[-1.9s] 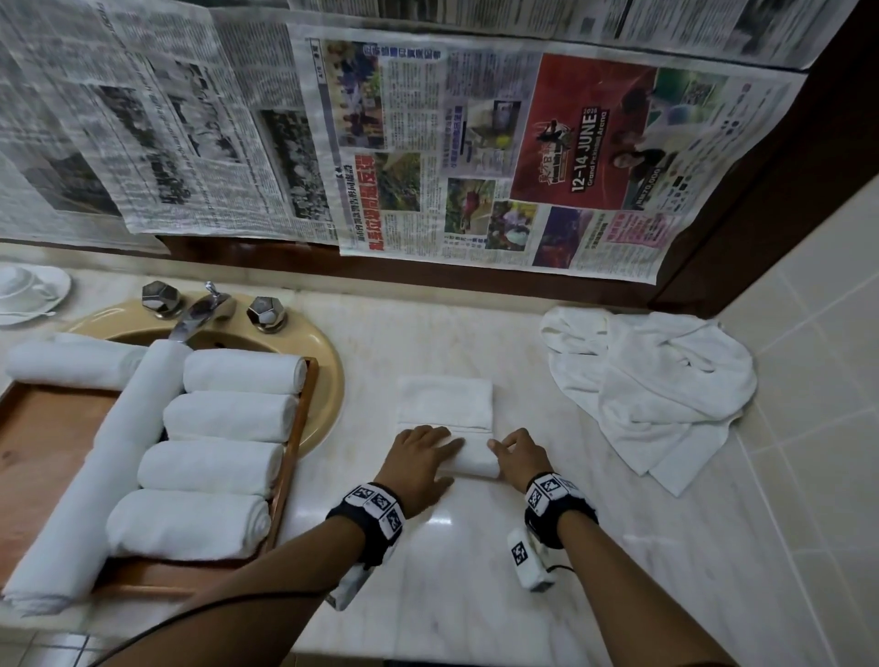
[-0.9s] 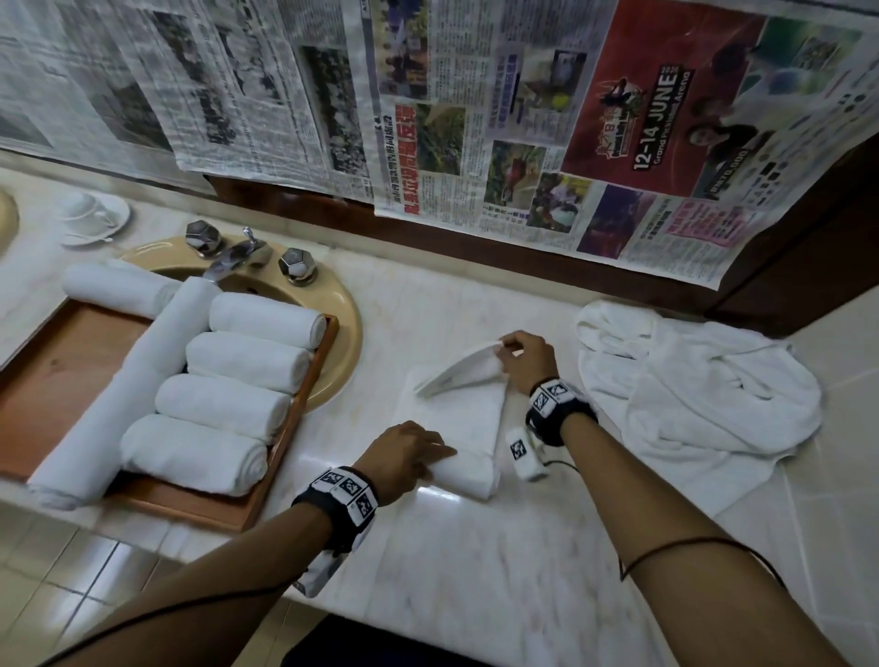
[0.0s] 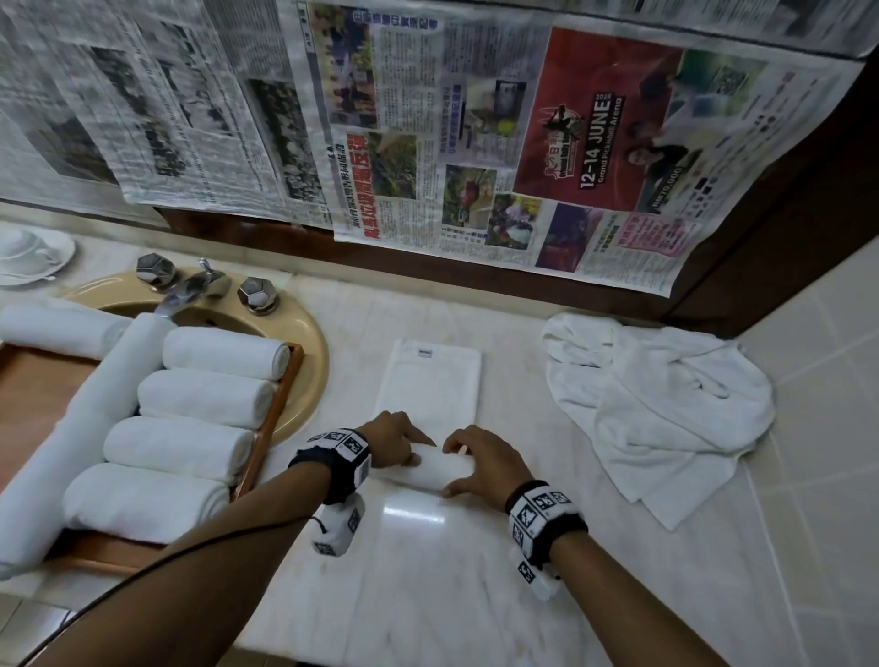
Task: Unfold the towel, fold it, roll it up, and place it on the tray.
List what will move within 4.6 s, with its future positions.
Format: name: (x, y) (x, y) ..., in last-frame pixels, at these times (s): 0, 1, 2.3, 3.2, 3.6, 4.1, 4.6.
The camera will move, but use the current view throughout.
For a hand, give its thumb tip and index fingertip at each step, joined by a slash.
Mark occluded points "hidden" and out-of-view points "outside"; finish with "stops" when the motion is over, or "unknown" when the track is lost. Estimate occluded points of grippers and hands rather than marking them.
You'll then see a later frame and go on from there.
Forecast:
white hand towel with small label: (430, 419) (431, 397) (437, 372) (450, 357) (449, 361) (441, 378) (349, 395)
left hand: (414, 459)/(432, 445) (425, 437)/(427, 413) (423, 396)/(430, 364) (444, 376)/(432, 329) (442, 386)/(433, 333) (425, 407)/(426, 357) (339, 422)/(345, 357)
right hand: (440, 497)/(446, 457) (452, 443)/(452, 419) (459, 390)/(465, 356) (462, 355)/(463, 345) (459, 374)/(464, 337) (452, 390)/(454, 359) (372, 397)/(379, 362)

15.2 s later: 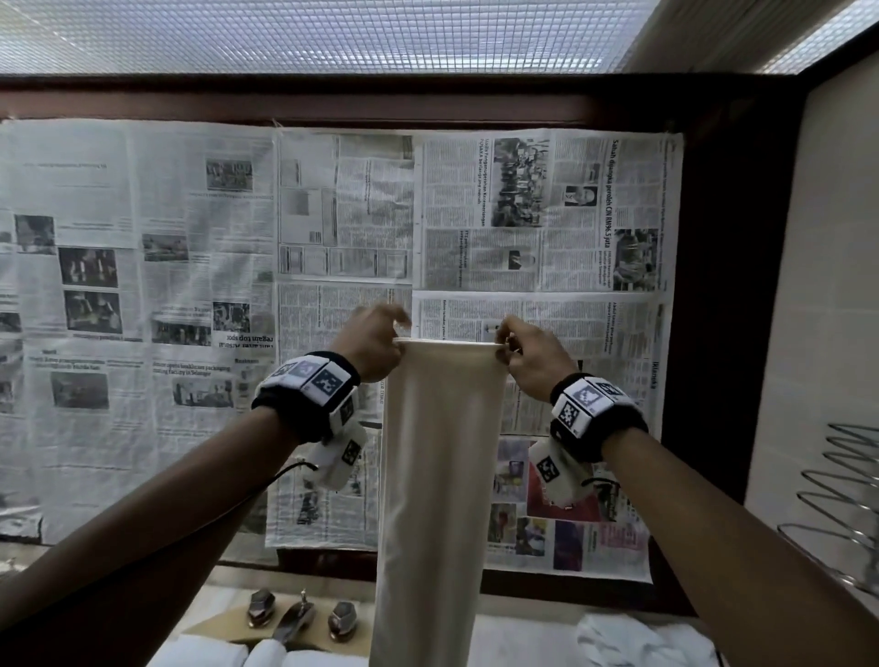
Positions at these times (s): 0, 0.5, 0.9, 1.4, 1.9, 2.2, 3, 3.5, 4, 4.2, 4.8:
white hand towel: (437, 512) (510, 573) outside outside outside outside outside outside outside outside outside
left hand: (397, 345)/(410, 329) (437, 347)/(447, 352) (498, 371)/(512, 376) (489, 579)/(496, 584) (487, 618)/(488, 618) (477, 562)/(482, 565) outside outside outside/(486, 648) outside/(485, 634) outside/(480, 660)
right hand: (506, 352)/(498, 347) (568, 335)/(560, 342) (662, 357)/(647, 362) (613, 564)/(616, 571) (572, 623)/(575, 629) (554, 565)/(552, 568) outside outside outside/(518, 657) outside/(516, 642) outside

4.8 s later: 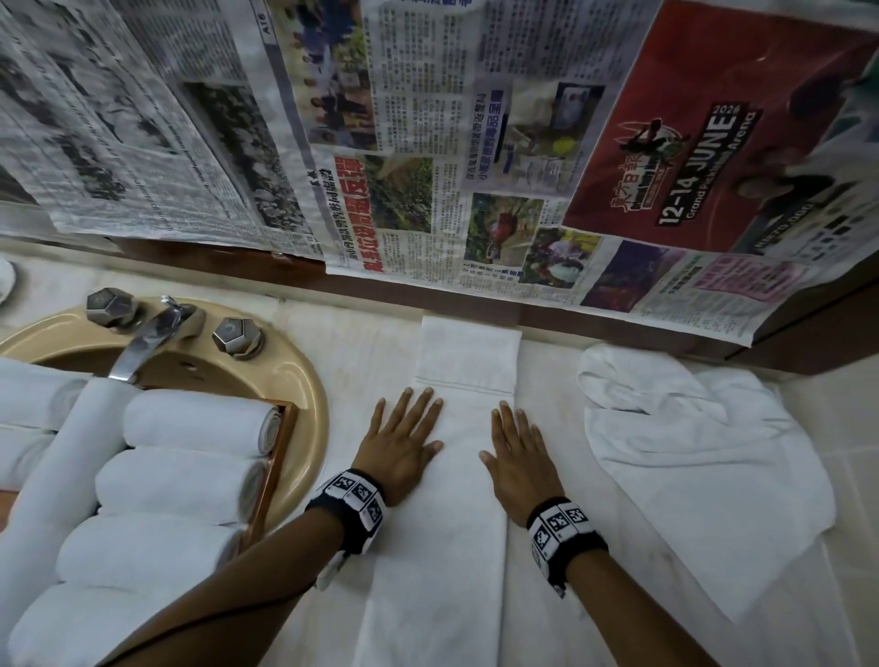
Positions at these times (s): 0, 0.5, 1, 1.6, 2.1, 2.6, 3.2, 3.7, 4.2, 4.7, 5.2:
white hand towel: (445, 498) (445, 525) (445, 525) (445, 525) (445, 525) (442, 548) (445, 533) (446, 532) stops
left hand: (437, 441)/(435, 399) (441, 489)/(438, 443) (423, 570)/(431, 519) (413, 636)/(409, 575) outside outside outside outside outside outside outside
right hand: (487, 450)/(498, 413) (475, 504)/(486, 466) (458, 585)/(463, 540) (449, 656)/(468, 609) outside outside outside outside outside outside outside

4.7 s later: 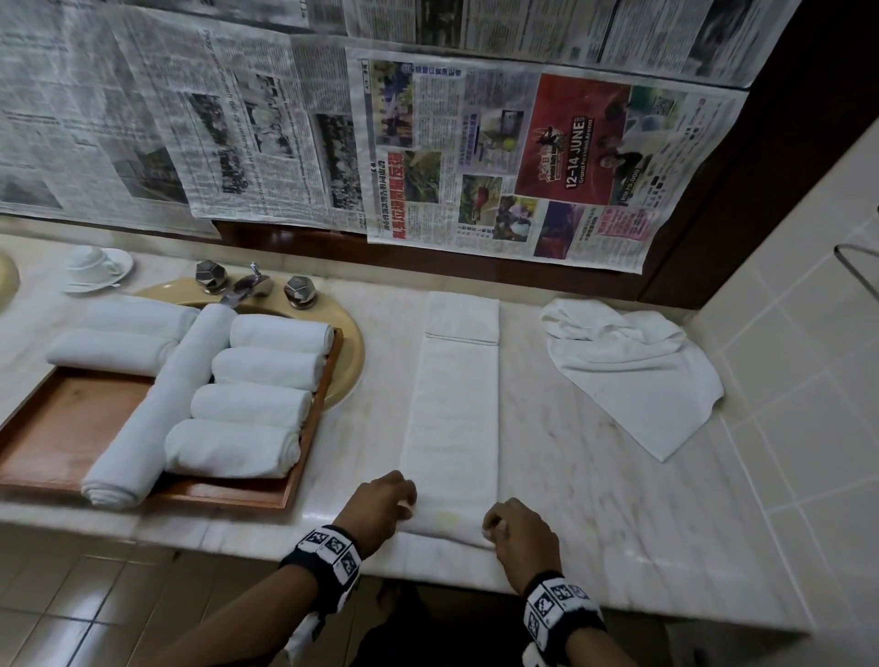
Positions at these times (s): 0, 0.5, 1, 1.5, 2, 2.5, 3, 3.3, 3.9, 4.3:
left hand: (400, 510)/(409, 508) (403, 530)/(399, 530) (400, 508)/(408, 505) (403, 522)/(400, 522) (399, 500)/(412, 492) (409, 524)/(413, 501) (407, 483)/(414, 468) (415, 517)/(413, 487) (414, 486)/(409, 473) (416, 471)/(417, 451)
right hand: (497, 531)/(489, 531) (489, 564)/(486, 544) (495, 521)/(489, 521) (488, 538)/(485, 526) (494, 510)/(489, 513) (486, 536)/(485, 515) (491, 494)/(491, 496) (480, 541)/(486, 501) (491, 495)/(495, 483) (495, 480)/(496, 483)

